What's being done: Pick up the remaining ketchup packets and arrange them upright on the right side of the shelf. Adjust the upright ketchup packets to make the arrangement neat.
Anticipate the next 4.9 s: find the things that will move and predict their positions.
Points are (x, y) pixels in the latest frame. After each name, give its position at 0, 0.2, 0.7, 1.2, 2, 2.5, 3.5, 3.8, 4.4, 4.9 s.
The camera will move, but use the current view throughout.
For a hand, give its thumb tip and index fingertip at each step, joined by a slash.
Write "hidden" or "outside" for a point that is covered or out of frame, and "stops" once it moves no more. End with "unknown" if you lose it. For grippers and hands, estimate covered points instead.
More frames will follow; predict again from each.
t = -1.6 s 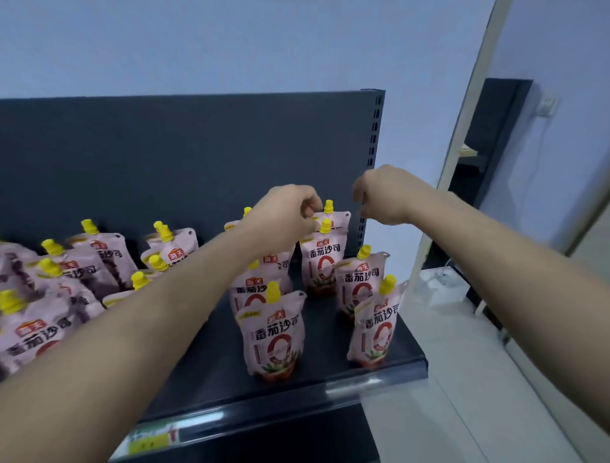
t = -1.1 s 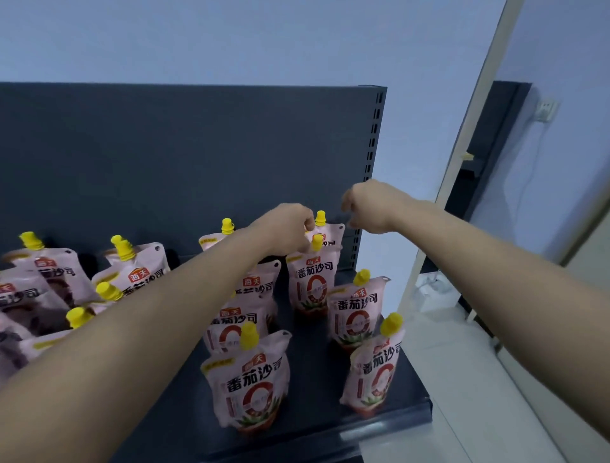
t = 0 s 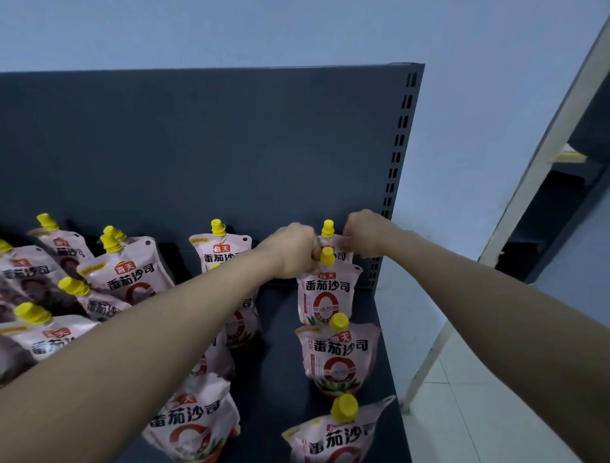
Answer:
pink ketchup pouch with yellow cap: (338, 358) (338, 358) (338, 358) (338, 358) (345, 342) (340, 338) (313, 370) stops
pink ketchup pouch with yellow cap: (326, 291) (326, 293) (323, 296) (318, 299) (308, 301) stops
pink ketchup pouch with yellow cap: (334, 247) (334, 248) (333, 250) (334, 247) (321, 252) stops
pink ketchup pouch with yellow cap: (193, 420) (193, 420) (193, 420) (193, 420) (193, 420) (193, 420) (193, 420) (195, 412) (164, 425) (172, 427)
pink ketchup pouch with yellow cap: (212, 358) (212, 358) (212, 358) (212, 358) (212, 358) (212, 358) (212, 358) (212, 358) (190, 336) (172, 350)
left hand: (315, 268)/(313, 273) (315, 272)/(311, 275) (306, 268)/(302, 279) (304, 261)/(317, 254) (351, 437)/(331, 415) (325, 416)/(312, 411) (190, 308)/(200, 319) (152, 422)/(150, 404) (120, 407)/(113, 417) (131, 404)/(145, 395)
right hand: (345, 239)/(359, 248) (349, 242)/(360, 250) (357, 234)/(364, 243) (354, 240)/(365, 244) (342, 346)/(351, 354) (335, 333)/(351, 334) (325, 288)/(296, 282) (207, 320)/(211, 294) (200, 319)/(200, 324) (203, 329)/(203, 337)

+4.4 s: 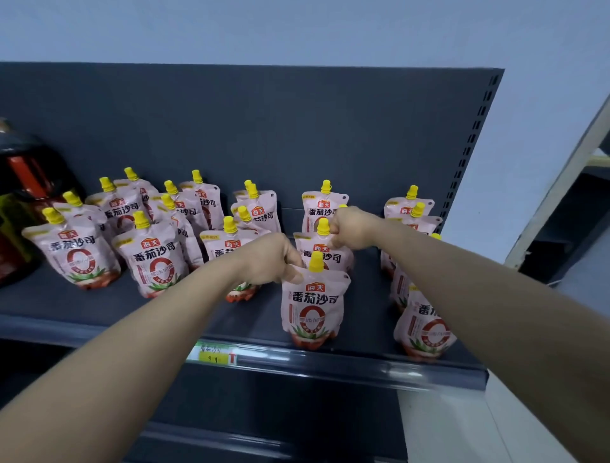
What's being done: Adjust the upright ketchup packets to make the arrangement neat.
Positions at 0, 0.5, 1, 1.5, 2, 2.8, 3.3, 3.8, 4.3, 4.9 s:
pink ketchup pouch with yellow cap: (326, 252) (325, 253) (322, 253) (329, 258) (338, 260) (332, 267) stops
pink ketchup pouch with yellow cap: (341, 214) (341, 214) (341, 214) (338, 227) (340, 224) (337, 229) (339, 231) (340, 232) (339, 231) (334, 239)
pink ketchup pouch with yellow cap: (323, 207) (323, 207) (323, 207) (323, 207) (323, 207) (326, 205) (336, 206) (337, 207) (334, 215) (334, 215)
left hand: (302, 280)/(302, 283) (309, 279)/(311, 278) (301, 234)/(311, 229) (313, 242)/(316, 244) (322, 240)/(323, 243) (322, 223)/(317, 226) (323, 222)/(312, 221) (326, 222)/(317, 223) (325, 222)/(320, 225) (312, 197)/(320, 188)
right hand: (333, 241)/(344, 238) (336, 247)/(347, 245) (364, 210)/(363, 211) (338, 228)/(348, 221) (339, 222)/(352, 213) (334, 201)/(338, 203) (348, 197)/(356, 197) (357, 193)/(358, 194) (362, 181)/(358, 180) (339, 172)/(337, 173)

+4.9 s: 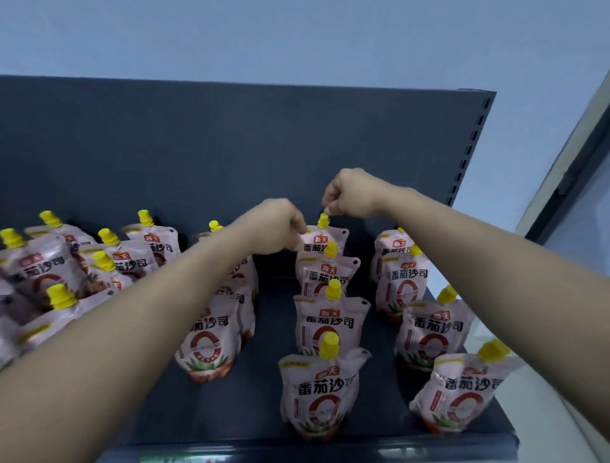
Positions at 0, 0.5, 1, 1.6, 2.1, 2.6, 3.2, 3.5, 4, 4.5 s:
pink ketchup pouch with yellow cap: (208, 339) (208, 339) (204, 335) (210, 390) stops
pink ketchup pouch with yellow cap: (238, 305) (238, 305) (212, 296) (205, 314) (198, 318) (226, 315) (231, 319) stops
pink ketchup pouch with yellow cap: (238, 272) (238, 272) (238, 272) (238, 272) (238, 272) (233, 257) (236, 262) (231, 265) (245, 275) (245, 272)
pink ketchup pouch with yellow cap: (217, 239) (217, 239) (217, 239) (217, 239) (217, 239) (217, 239) (217, 239) (217, 239) (238, 236) (239, 236)
left hand: (299, 243)/(306, 230) (199, 263)/(188, 270) (186, 310)/(179, 319) (187, 360)/(202, 357) (154, 317)/(184, 317) (205, 290)/(213, 290) (213, 299)/(217, 303) (203, 252)/(202, 247) (214, 259)/(218, 263) (215, 258)/(214, 262)
right hand: (327, 209)/(323, 209) (226, 235)/(229, 227) (226, 286)/(222, 281) (226, 291)/(233, 283) (237, 277)/(232, 277) (238, 239)/(239, 235) (232, 238)/(247, 238) (241, 220)/(243, 223) (254, 226)/(257, 230) (249, 231)/(260, 235)

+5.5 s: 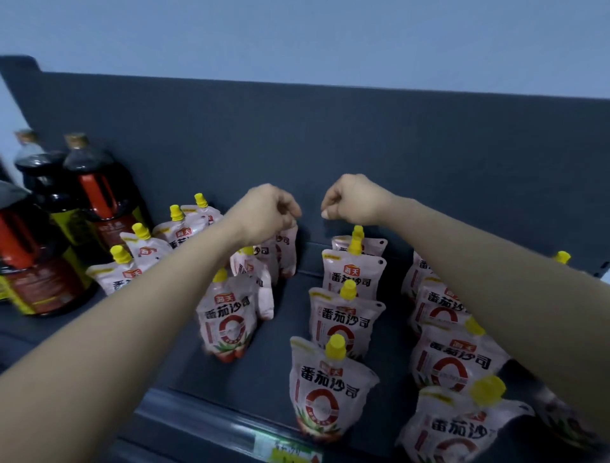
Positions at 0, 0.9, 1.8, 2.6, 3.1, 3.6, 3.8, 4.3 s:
pink ketchup pouch with yellow cap: (228, 318) (217, 358) (222, 360) stops
pink ketchup pouch with yellow cap: (255, 279) (236, 278) (256, 286) (254, 300) stops
pink ketchup pouch with yellow cap: (267, 256) (267, 256) (267, 256) (247, 251) (265, 255) (273, 255) (271, 256) (259, 252)
pink ketchup pouch with yellow cap: (285, 246) (285, 246) (285, 246) (276, 228) (279, 227) stops
left hand: (292, 219)/(300, 216) (207, 330)/(189, 329) (218, 327)/(199, 338) (222, 233)/(228, 213) (252, 237)/(255, 240) (264, 238)/(269, 239) (262, 239)/(267, 241) (256, 237)/(263, 237)
right hand: (324, 211)/(322, 211) (253, 260)/(256, 259) (256, 279)/(259, 277) (280, 225)/(289, 221) (297, 227)/(296, 228) (301, 225)/(301, 228) (305, 221)/(307, 226) (295, 199)/(290, 207)

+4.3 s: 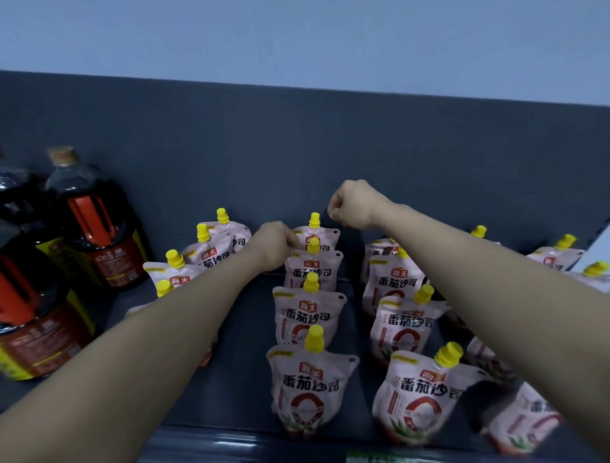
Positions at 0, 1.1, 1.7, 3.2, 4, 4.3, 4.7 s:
pink ketchup pouch with yellow cap: (162, 301) (162, 301) (169, 379) (179, 379) stops
pink ketchup pouch with yellow cap: (176, 273) (185, 277) (172, 288) (195, 308) stops
pink ketchup pouch with yellow cap: (208, 250) (208, 250) (208, 250) (206, 256) (232, 271) (232, 271) (225, 267)
left hand: (298, 250)/(301, 250) (167, 287)/(160, 282) (155, 343)/(173, 340) (182, 254)/(179, 242) (214, 257)/(222, 257) (213, 257)/(222, 257) (203, 258)/(214, 258)
right hand: (339, 208)/(331, 216) (201, 260)/(209, 255) (192, 272)/(194, 272) (242, 222)/(250, 219) (255, 235)/(259, 229) (253, 237)/(257, 231) (254, 227)/(258, 228)

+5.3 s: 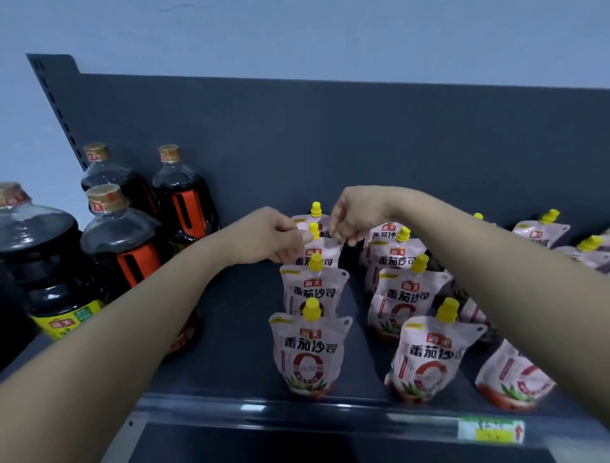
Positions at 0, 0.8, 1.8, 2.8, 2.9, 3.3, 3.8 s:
pink ketchup pouch with yellow cap: (515, 377) (515, 377) (515, 377) (527, 363) (524, 360) (520, 362) (527, 364)
pink ketchup pouch with yellow cap: (492, 309) (492, 309) (492, 309) (492, 309) (513, 293) (513, 295) (528, 299)
pink ketchup pouch with yellow cap: (405, 299) (405, 299) (405, 275) (427, 291) stops
pink ketchup pouch with yellow cap: (309, 352) (309, 352) (318, 340) stops
left hand: (311, 234)/(304, 252) (296, 329)/(302, 327) (435, 336)/(418, 326) (549, 332)/(530, 307) (545, 338)/(536, 335) (525, 333)/(506, 333) (549, 282)/(547, 275)
right hand: (343, 232)/(334, 237) (324, 272)/(332, 275) (421, 281)/(429, 280) (526, 272)/(514, 261) (524, 284)/(521, 277) (518, 286)/(543, 290) (558, 246)/(545, 238)

